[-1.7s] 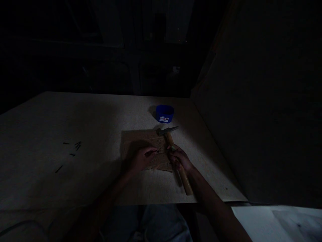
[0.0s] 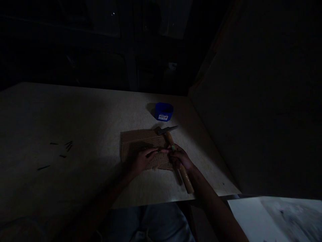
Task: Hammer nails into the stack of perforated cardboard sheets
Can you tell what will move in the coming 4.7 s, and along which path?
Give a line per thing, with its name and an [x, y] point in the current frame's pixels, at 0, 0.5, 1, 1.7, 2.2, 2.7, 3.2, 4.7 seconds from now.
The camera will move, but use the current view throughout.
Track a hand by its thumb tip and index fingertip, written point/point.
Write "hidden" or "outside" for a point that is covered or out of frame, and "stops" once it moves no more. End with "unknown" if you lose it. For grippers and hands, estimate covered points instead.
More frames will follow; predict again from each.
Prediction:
wooden-handled hammer: [177, 154] [180, 165] [183, 181] [175, 174] [179, 172] [174, 152] [175, 153] [181, 159]
small dark nail: [160, 150] [158, 151] [158, 150] hidden hidden [160, 148] [159, 150] [154, 152]
small dark nail: [43, 168] [43, 168] [43, 168] [43, 168] [43, 168] [43, 168] [43, 168] [33, 173]
left hand: [155, 152]/[158, 150] [154, 153]/[157, 147] [155, 153]/[157, 147] [154, 153]/[157, 146] [153, 154]/[156, 145] [157, 151]/[159, 149] [156, 151]/[156, 152] [37, 176]/[43, 172]
right hand: [171, 154]/[170, 149] [174, 161]/[171, 159] [175, 183]/[170, 180] [169, 175]/[165, 169] [174, 175]/[168, 168] [168, 146]/[167, 144] [168, 148]/[166, 146] [174, 153]/[172, 148]

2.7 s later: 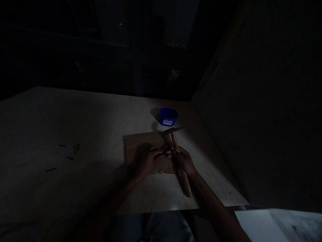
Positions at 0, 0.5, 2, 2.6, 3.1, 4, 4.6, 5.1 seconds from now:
wooden-handled hammer: [179, 157] [180, 159] [186, 165] [186, 166] [184, 164] [181, 165] stops
small dark nail: [165, 153] [164, 155] [159, 157] [159, 157] hidden hidden hidden hidden
small dark nail: [51, 169] [51, 169] [47, 172] [102, 155] [159, 154] stops
left hand: [162, 156]/[164, 154] [161, 155]/[161, 157] [46, 177]/[52, 173] [100, 154]/[103, 154] [156, 154]/[160, 155] [156, 157]/[159, 158] [155, 156]/[160, 155] [156, 154]/[157, 154]
right hand: [174, 151]/[172, 149] [173, 153]/[172, 151] [179, 158]/[177, 154] [179, 157]/[176, 153] [177, 156]/[174, 154] [174, 157]/[172, 155] stops

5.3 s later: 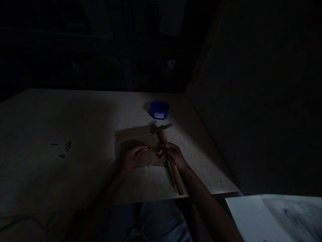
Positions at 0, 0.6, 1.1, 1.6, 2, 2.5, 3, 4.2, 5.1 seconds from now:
wooden-handled hammer: [170, 155] [169, 154] [169, 156] [170, 175] [169, 176] [166, 173] [169, 165] [166, 159] [170, 160]
left hand: [146, 149]/[147, 149] [146, 149]/[150, 149] [148, 151]/[151, 147] [148, 153]/[150, 148] [148, 153]/[150, 147] [148, 152]/[150, 148] [150, 152]/[153, 147] [153, 151]/[156, 150] [149, 155]/[152, 146]
right hand: [163, 150]/[162, 147] [162, 149]/[162, 148] [161, 150]/[162, 148] [164, 174]/[158, 170] [162, 174]/[157, 166] [161, 174]/[156, 170] [163, 161]/[160, 159] [160, 152]/[160, 151] [162, 151]/[163, 149]

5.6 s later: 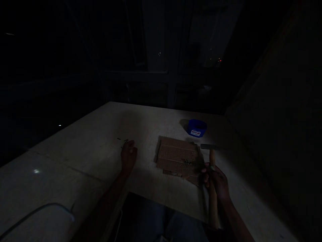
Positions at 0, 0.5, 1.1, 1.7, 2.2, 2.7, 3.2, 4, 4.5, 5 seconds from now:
wooden-handled hammer: [212, 180] [214, 182] [212, 179] [208, 178] [207, 177] [207, 177] [207, 180] [198, 185] [203, 187] [209, 178]
small dark nail: hidden hidden [146, 145] [184, 158] [186, 160] [184, 158] [184, 159] hidden hidden [182, 161]
left hand: [134, 148]/[134, 141] [121, 149]/[123, 150] [147, 148]/[146, 146] [181, 159]/[185, 158] [180, 162]/[187, 162] [181, 161]/[185, 159] [181, 163]/[185, 160] [181, 164]/[185, 157] [181, 163]/[184, 159] [185, 165]/[187, 158]
right hand: [208, 167]/[206, 165] [209, 168]/[206, 166] [207, 167]/[205, 165] [202, 166]/[200, 165] [200, 165]/[199, 165] [200, 166]/[199, 165] [201, 170]/[199, 168] [195, 187]/[189, 181] [197, 185]/[191, 181] [204, 166]/[202, 164]

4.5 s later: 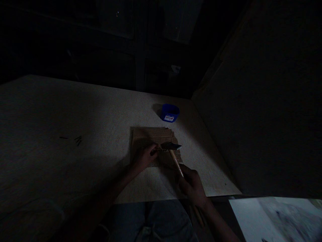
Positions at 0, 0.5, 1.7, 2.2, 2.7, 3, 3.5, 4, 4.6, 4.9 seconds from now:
wooden-handled hammer: [182, 175] [185, 162] [183, 161] [186, 166] [187, 166] [186, 164] [185, 163] [184, 162] [184, 161] [184, 164]
small dark nail: [79, 143] [79, 143] [79, 143] [86, 144] [94, 145] [99, 145] [158, 149] stops
left hand: [156, 153]/[160, 148] [161, 154]/[162, 146] [164, 157]/[166, 150] [77, 144]/[78, 141] [76, 145]/[78, 146] [100, 147]/[101, 139] [156, 149]/[157, 149] [155, 151]/[158, 151] stops
right hand: [176, 175]/[170, 171] [180, 152]/[177, 150] [178, 154]/[174, 152] [181, 156]/[177, 153] [182, 156]/[178, 153] [181, 156]/[177, 153] [181, 155]/[177, 152] [179, 154]/[175, 151] [179, 154]/[176, 152] [178, 156]/[176, 154]

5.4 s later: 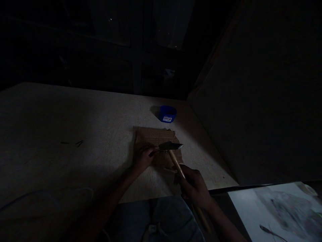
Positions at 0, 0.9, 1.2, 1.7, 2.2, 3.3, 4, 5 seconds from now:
wooden-handled hammer: [183, 175] [185, 170] [185, 164] [186, 163] [187, 166] [187, 166] [186, 164] [185, 164]
small dark nail: [80, 144] [80, 144] [80, 144] [80, 144] hidden [99, 138] [156, 148] [157, 149]
left hand: [156, 153]/[158, 150] [158, 153]/[160, 148] [163, 154]/[164, 147] [160, 155]/[161, 149] [92, 152]/[92, 144] [100, 140]/[96, 142] [155, 149]/[152, 147] [156, 152]/[159, 149]
right hand: [177, 176]/[171, 176] [179, 163]/[176, 164] [181, 154]/[177, 153] stops

